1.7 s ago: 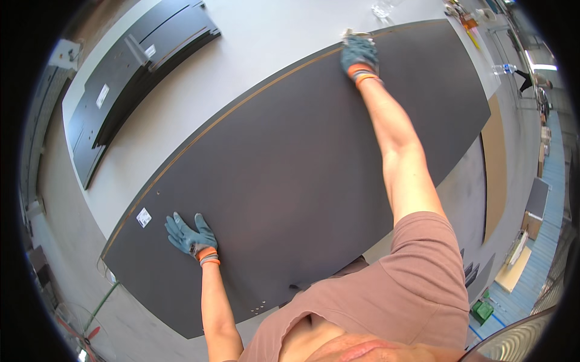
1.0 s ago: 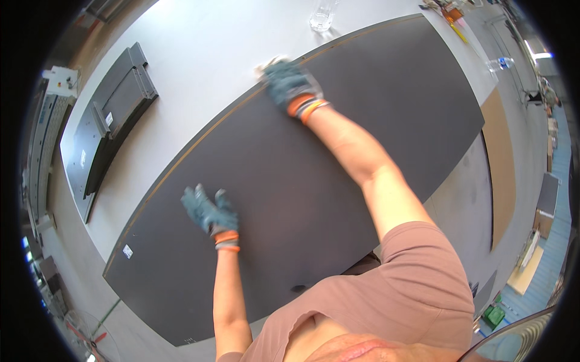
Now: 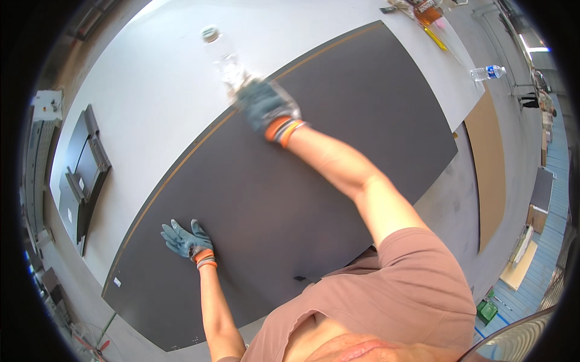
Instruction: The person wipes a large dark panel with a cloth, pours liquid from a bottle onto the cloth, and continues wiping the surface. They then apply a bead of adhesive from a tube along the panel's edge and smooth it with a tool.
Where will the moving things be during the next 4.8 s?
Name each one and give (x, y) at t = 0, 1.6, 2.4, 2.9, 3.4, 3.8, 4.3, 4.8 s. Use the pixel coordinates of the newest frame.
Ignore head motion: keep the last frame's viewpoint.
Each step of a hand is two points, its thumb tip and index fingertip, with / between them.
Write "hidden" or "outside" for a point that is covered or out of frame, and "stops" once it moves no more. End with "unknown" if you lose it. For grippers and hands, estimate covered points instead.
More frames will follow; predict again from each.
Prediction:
white cloth rag: (257, 92) (467, 170) (459, 172) (433, 116) (338, 258) (413, 167) (324, 310) (456, 110)
left hand: (193, 219)/(172, 217) (477, 136)/(477, 107) (429, 207)/(419, 194) (395, 237)/(384, 231) (381, 268)/(373, 262) (358, 280)/(352, 276) (338, 282)/(339, 275) (346, 275)/(347, 278)
right hand: (256, 103)/(251, 95) (479, 164)/(471, 159) (472, 163)/(465, 159) (423, 123)/(428, 110) (339, 265)/(331, 263) (415, 169)/(413, 158) (323, 301)/(321, 303) (448, 112)/(449, 106)

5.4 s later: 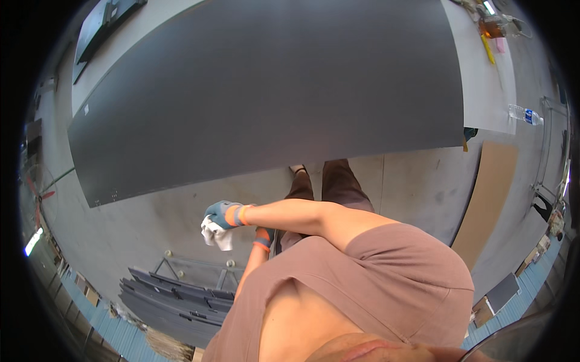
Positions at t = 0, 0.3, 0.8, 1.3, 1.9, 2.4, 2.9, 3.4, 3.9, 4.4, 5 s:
white cloth rag: (216, 233) (313, 85) (371, 47) (400, 60) (402, 63) (410, 57) (410, 72) (404, 74) (398, 73) (397, 75) (459, 66)
clear unlabeled plastic bottle with white cap: outside outside outside outside outside (380, 70) (396, 84) (392, 79) (393, 80) (389, 76) outside
left hand: (272, 207)/(276, 210) (284, 190)/(287, 191) (382, 74)/(355, 45) outside outside (384, 76)/(377, 81) (389, 77)/(393, 99) (382, 72)/(390, 92) (381, 74)/(391, 94) (375, 70)/(387, 89) (368, 1)/(368, 1)
right hand: (213, 217)/(207, 216) (324, 76)/(314, 68) (368, 67)/(363, 49) (412, 61)/(406, 50) (411, 66)/(408, 55) (423, 63)/(415, 50) (426, 81)/(414, 67) (417, 83)/(406, 69) (413, 81)/(400, 69) (410, 81)/(397, 70) (451, 70)/(455, 63)

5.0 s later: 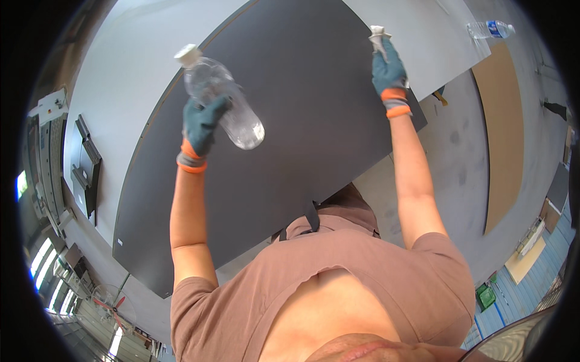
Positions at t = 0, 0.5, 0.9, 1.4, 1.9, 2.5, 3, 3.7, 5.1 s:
white cloth rag: (381, 43) (282, 50) (202, 118) (196, 107) (280, 29) (275, 26) (280, 23) (275, 23) (244, 147)
clear unlabeled plastic bottle with white cap: (222, 100) (121, 68) (121, 83) (127, 83) stops
left hand: (225, 100)/(230, 86) (133, 52)/(117, 64) (129, 65)/(116, 87) (139, 77)/(120, 96) (184, 106)/(168, 108) (185, 104)/(171, 107) (183, 105)/(171, 107) (157, 214)/(156, 211) (206, 206)/(194, 212)
right hand: (375, 55)/(375, 41) (275, 60)/(274, 52) (204, 108)/(201, 103) (198, 111)/(193, 101) (253, 50)/(275, 21) (251, 51)/(269, 20) (267, 36)/(264, 20) (263, 39)/(264, 28) (245, 159)/(235, 153)

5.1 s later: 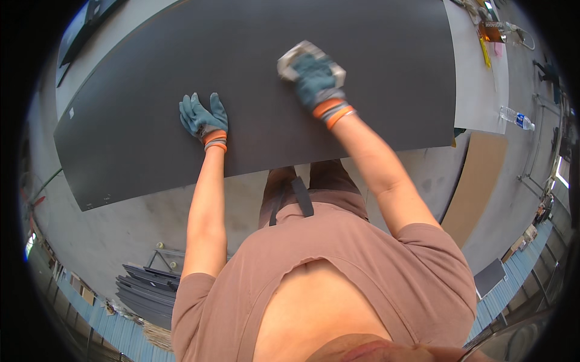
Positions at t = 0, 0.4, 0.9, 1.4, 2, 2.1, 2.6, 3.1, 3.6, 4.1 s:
white cloth rag: (306, 62) (330, 67) (414, 46) (198, 149) (212, 122) (263, 53) (224, 110) (161, 123) outside (180, 169)
left hand: (215, 96)/(195, 96) (217, 96)/(196, 95) (219, 95)/(198, 94) (167, 158)/(157, 157) (222, 205)/(225, 205) (224, 208)/(228, 210) (225, 200)/(231, 202) (243, 217)/(250, 219) (249, 207)/(256, 207) (221, 202)/(226, 202)
right hand: (298, 72)/(291, 62) (317, 82)/(315, 65) (389, 43)/(398, 36) (189, 158)/(181, 150) (217, 128)/(206, 120) (258, 68)/(251, 56) (225, 124)/(219, 113) (173, 132)/(164, 128) outside (187, 174)/(176, 167)

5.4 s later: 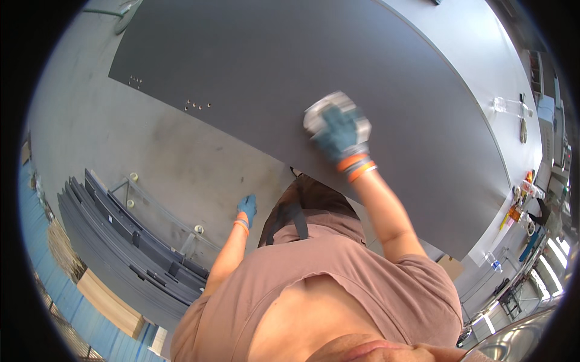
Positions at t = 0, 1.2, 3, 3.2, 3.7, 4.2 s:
white cloth rag: (333, 114) (213, 75) (170, 54) (195, 58) (165, 61) (141, 69)
left hand: (254, 192)/(255, 194) (210, 164)/(214, 167) (194, 163)/(197, 167) (193, 157)/(197, 160) (187, 145)/(190, 149) (171, 139)/(175, 142)
right hand: (332, 126)/(333, 110) (222, 86)/(217, 77) (178, 53)/(175, 41) (184, 71)/(181, 57) (164, 72)/(159, 63) (143, 67)/(143, 59)

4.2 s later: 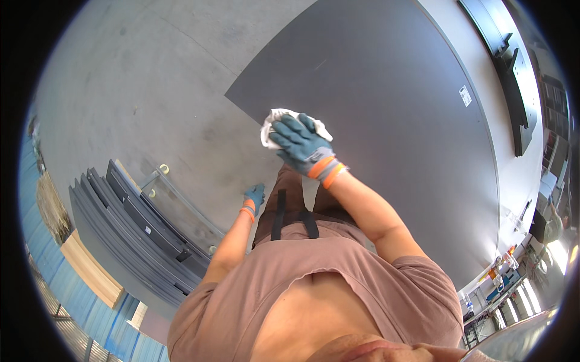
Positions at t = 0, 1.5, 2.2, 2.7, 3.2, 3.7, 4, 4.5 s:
white cloth rag: (288, 127) outside outside outside outside outside (308, 14) (313, 30)
left hand: (262, 183)/(264, 186) (257, 168)/(260, 171) (259, 165)/(262, 168) (268, 171)/(270, 173) (272, 168)/(275, 170) (271, 167)/(273, 171) (273, 173)/(275, 177) (273, 178)/(275, 182)
right hand: (294, 127)/(290, 110) outside (329, 8)/outside (354, 1)/outside outside outside (304, 23)/(296, 13) (300, 49)/(298, 34)

